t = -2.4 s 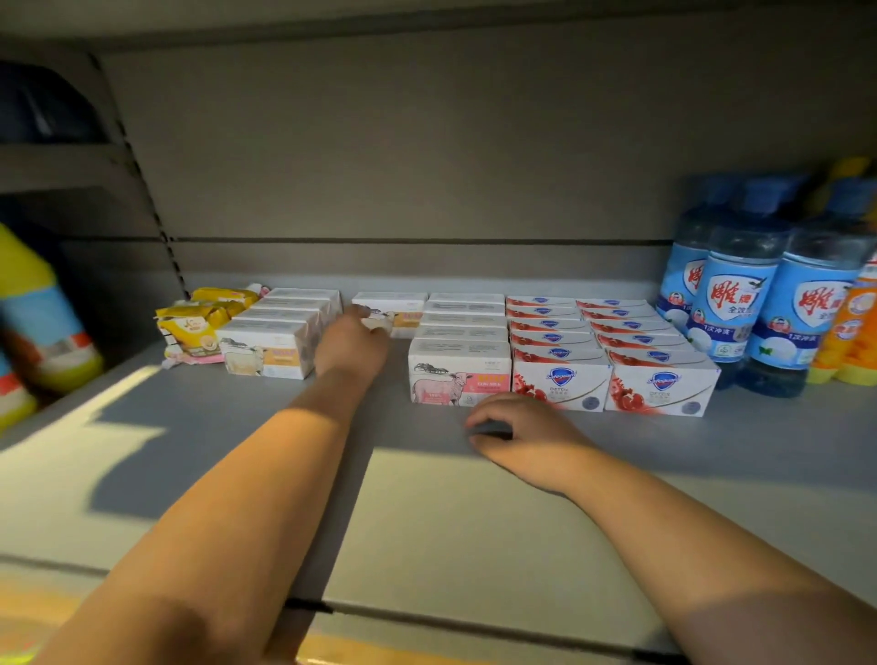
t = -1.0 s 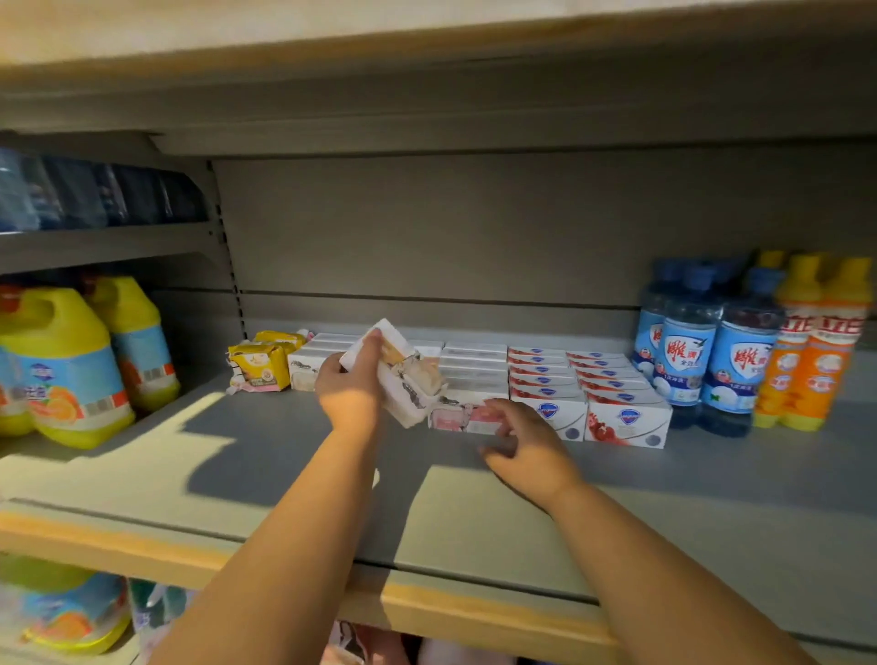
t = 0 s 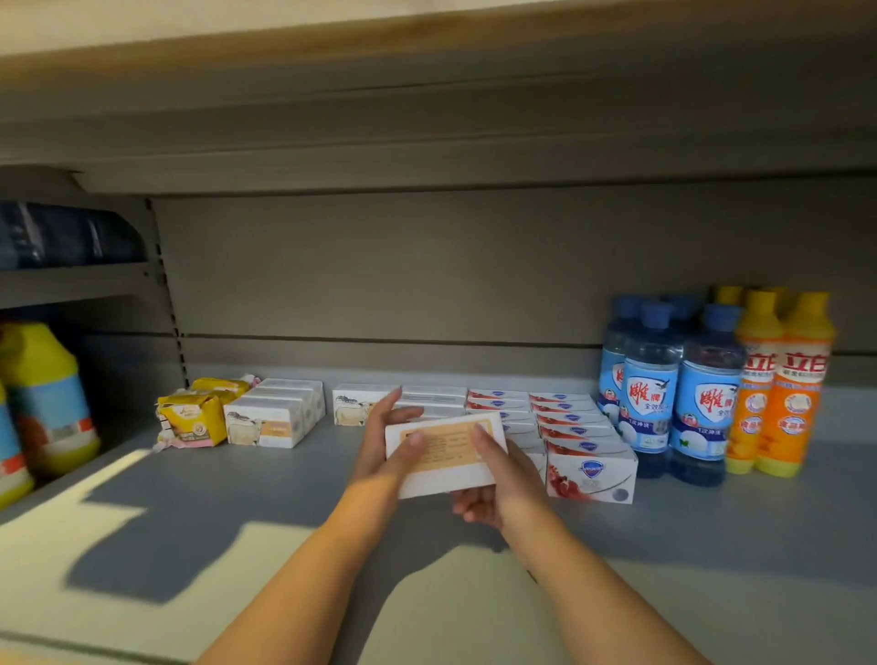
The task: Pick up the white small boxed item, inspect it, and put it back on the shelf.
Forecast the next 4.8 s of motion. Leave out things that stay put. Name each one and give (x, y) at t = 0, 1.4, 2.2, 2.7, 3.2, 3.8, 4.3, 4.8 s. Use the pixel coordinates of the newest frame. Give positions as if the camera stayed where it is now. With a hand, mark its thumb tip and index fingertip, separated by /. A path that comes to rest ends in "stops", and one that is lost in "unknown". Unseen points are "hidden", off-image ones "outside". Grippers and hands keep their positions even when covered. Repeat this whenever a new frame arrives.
white and orange soap box: (445, 454) (453, 455) (464, 448) (468, 445) (424, 433) (449, 434) (454, 449) (409, 434)
left hand: (419, 435)/(414, 394) (465, 485)/(432, 392) (422, 429)/(456, 513) (428, 430)/(462, 437) (392, 413)/(432, 421) (425, 431)/(458, 462) (445, 483)/(424, 408) (404, 426)/(382, 416)
right hand: (468, 426)/(460, 447) (474, 426)/(463, 440) (436, 449)/(470, 390) (431, 476)/(467, 405) (420, 476)/(480, 383) (427, 462)/(451, 401) (476, 460)/(474, 405) (430, 487)/(447, 424)

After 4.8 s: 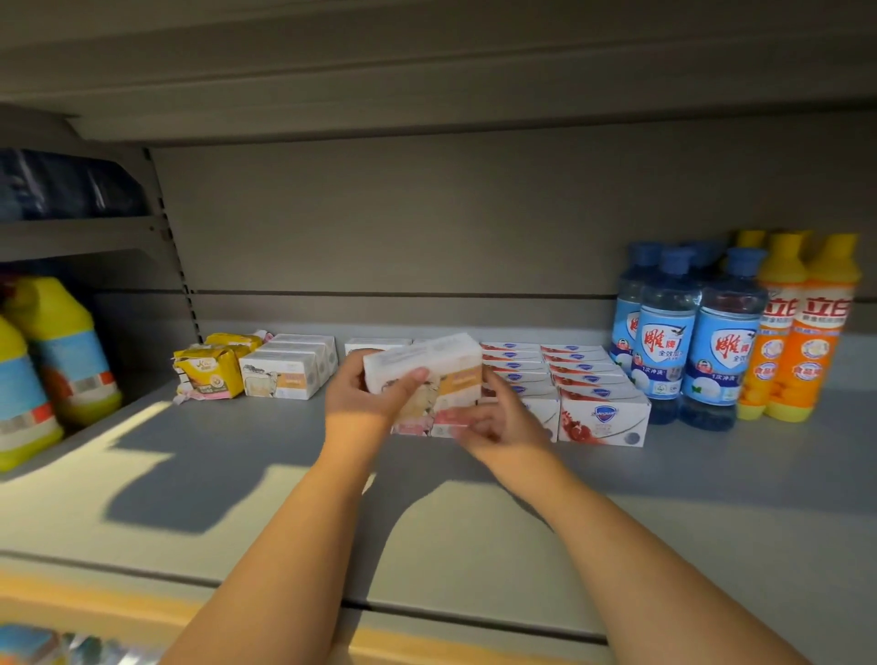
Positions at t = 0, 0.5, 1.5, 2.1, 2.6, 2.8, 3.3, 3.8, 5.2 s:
white and orange soap box: (426, 377) (349, 379) (377, 367) (373, 368) stops
white and orange soap box: (275, 376) (275, 376) (275, 376) (275, 376) (275, 376) (255, 378) (269, 346) (467, 348) (496, 365)
left hand: (420, 371)/(398, 361) (328, 358)/(329, 362) (390, 371)/(362, 338) (378, 370)/(343, 338) (307, 391)/(306, 351) (292, 386)/(290, 363) (312, 338)/(288, 344) (447, 341)/(457, 341) (481, 346)/(489, 364)
right hand: (446, 429)/(462, 370) (437, 469)/(432, 455) (436, 466)/(429, 450) (443, 458)/(439, 444) (442, 457)/(439, 444) (442, 458)/(440, 446) (451, 453)/(440, 438) (473, 410)/(516, 343) (491, 380)/(530, 348)

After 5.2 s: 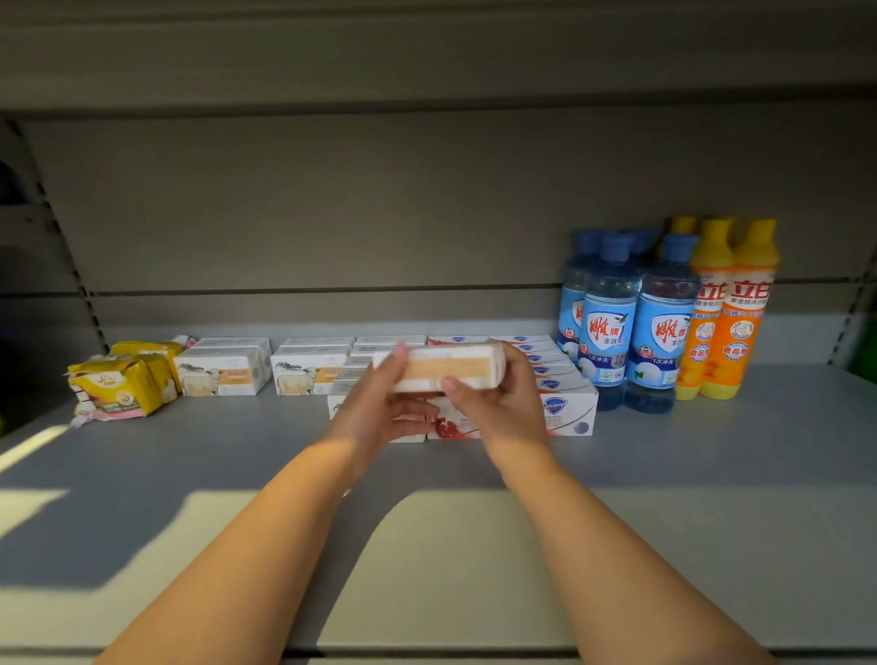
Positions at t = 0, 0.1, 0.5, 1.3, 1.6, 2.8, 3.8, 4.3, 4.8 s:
white and orange soap box: (438, 369) (458, 363) (428, 359) (453, 364) (398, 369) (430, 377) (425, 372) (384, 434) (297, 462)
left hand: (425, 345)/(436, 362) (464, 403)/(439, 351) (397, 345)/(386, 319) (437, 360)/(413, 352) (424, 371)/(442, 373) (424, 380)/(429, 321) (377, 319)/(409, 347) (381, 421)/(376, 392) (282, 465)/(284, 424)
right hand: (437, 380)/(478, 343) (463, 352)/(481, 349) (475, 344)/(460, 374) (466, 341)/(485, 352) (382, 416)/(419, 328) (418, 433)/(443, 377) (411, 404)/(429, 384) (379, 445)/(412, 411) (316, 484)/(331, 436)

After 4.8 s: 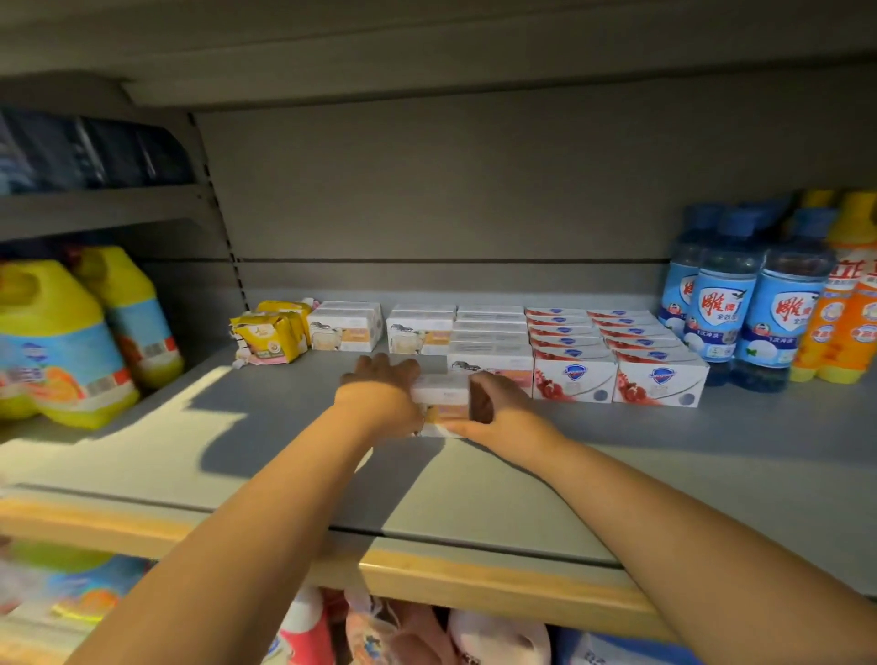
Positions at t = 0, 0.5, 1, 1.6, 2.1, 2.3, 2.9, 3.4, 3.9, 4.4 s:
white and orange soap box: (432, 404) (403, 361) (417, 343) (418, 343) (407, 345) stops
white and orange soap box: (340, 330) (340, 330) (340, 330) (340, 330) (340, 330) (340, 330) (347, 337) (464, 338) (535, 344) (552, 354)
left hand: (411, 409)/(409, 375) (396, 363)/(379, 335) (438, 345)/(404, 315) (410, 330)/(382, 311) (369, 346)/(350, 302) (367, 342)/(355, 303) (364, 338)/(338, 329) (449, 297)/(446, 305) (513, 327)/(502, 333) (554, 378)/(530, 298)
right hand: (445, 425)/(454, 387) (461, 420)/(450, 404) (464, 416)/(452, 405) (461, 416)/(451, 403) (455, 415)/(442, 399) (455, 416)/(437, 397) (455, 417)/(444, 399) (473, 421)/(467, 388) (558, 338)/(555, 339) (577, 334)/(554, 347)

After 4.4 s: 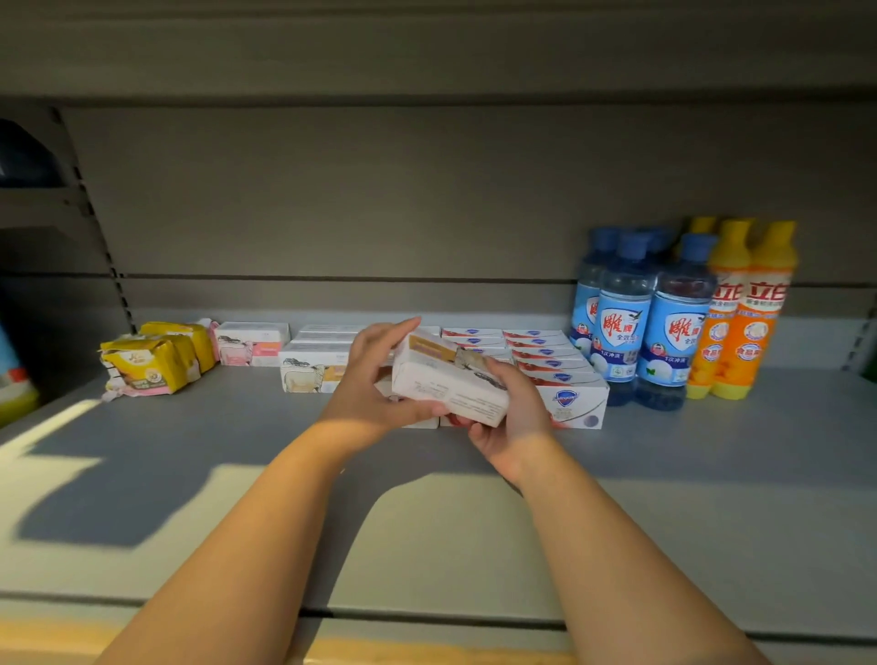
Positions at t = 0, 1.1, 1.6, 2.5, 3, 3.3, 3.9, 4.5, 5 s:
white and orange soap box: (451, 380) (449, 373) (423, 359) (417, 370) (469, 367) (447, 365) (425, 378) (449, 357) (421, 370)
left hand: (447, 407)/(423, 321) (448, 402)/(421, 316) (389, 343)/(424, 367) (395, 338)/(378, 329) (472, 419)/(449, 334) (463, 407)/(410, 315) (392, 352)/(406, 372) (378, 335)/(418, 365) (419, 348)/(432, 354)
right hand: (477, 358)/(456, 371) (476, 375)/(451, 381) (452, 354)/(436, 364) (407, 419)/(446, 352) (472, 372)/(499, 340) (435, 392)/(475, 362) (407, 416)/(435, 345) (447, 358)/(460, 347) (440, 403)/(408, 361)

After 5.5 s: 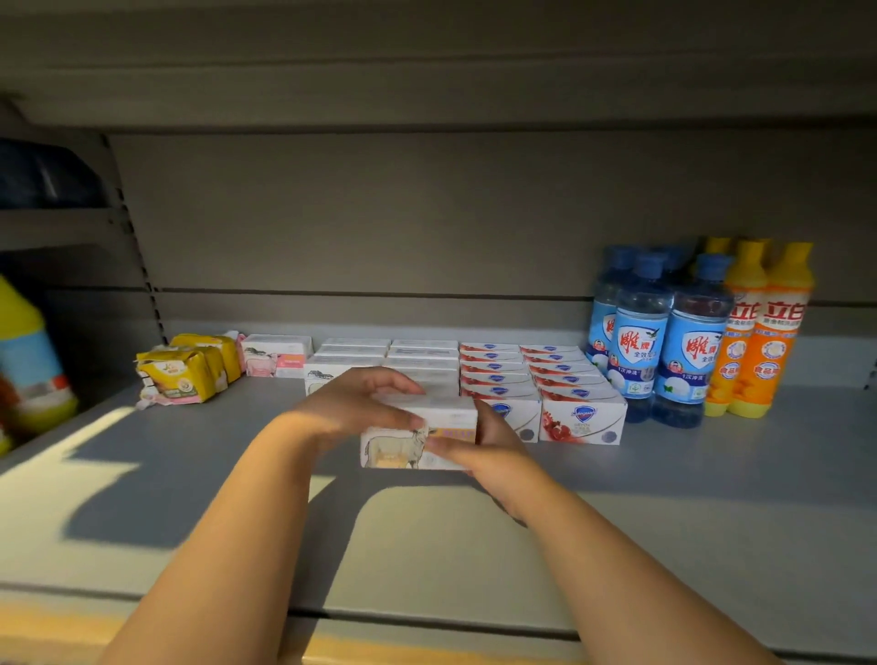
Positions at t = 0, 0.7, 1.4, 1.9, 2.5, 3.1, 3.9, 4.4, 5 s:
white and orange soap box: (418, 432) (326, 423) (338, 389) stops
white and pink soap box: (275, 357) (275, 357) (275, 357) (275, 357) (275, 357) (270, 370) (343, 413) (473, 412) (505, 418)
left hand: (419, 425)/(424, 396) (312, 437)/(315, 393) (355, 405)/(301, 344) (303, 367)/(293, 363) (306, 366)/(295, 327) (268, 377)/(266, 361) (349, 363)/(331, 386) (454, 367)/(467, 389) (523, 450)/(485, 358)
right hand: (422, 442)/(434, 405) (406, 473)/(399, 454) (406, 470)/(392, 454) (356, 473)/(340, 454) (338, 464)/(323, 445) (342, 465)/(329, 447) (402, 479)/(407, 417) (465, 441)/(476, 394) (528, 404)/(499, 426)

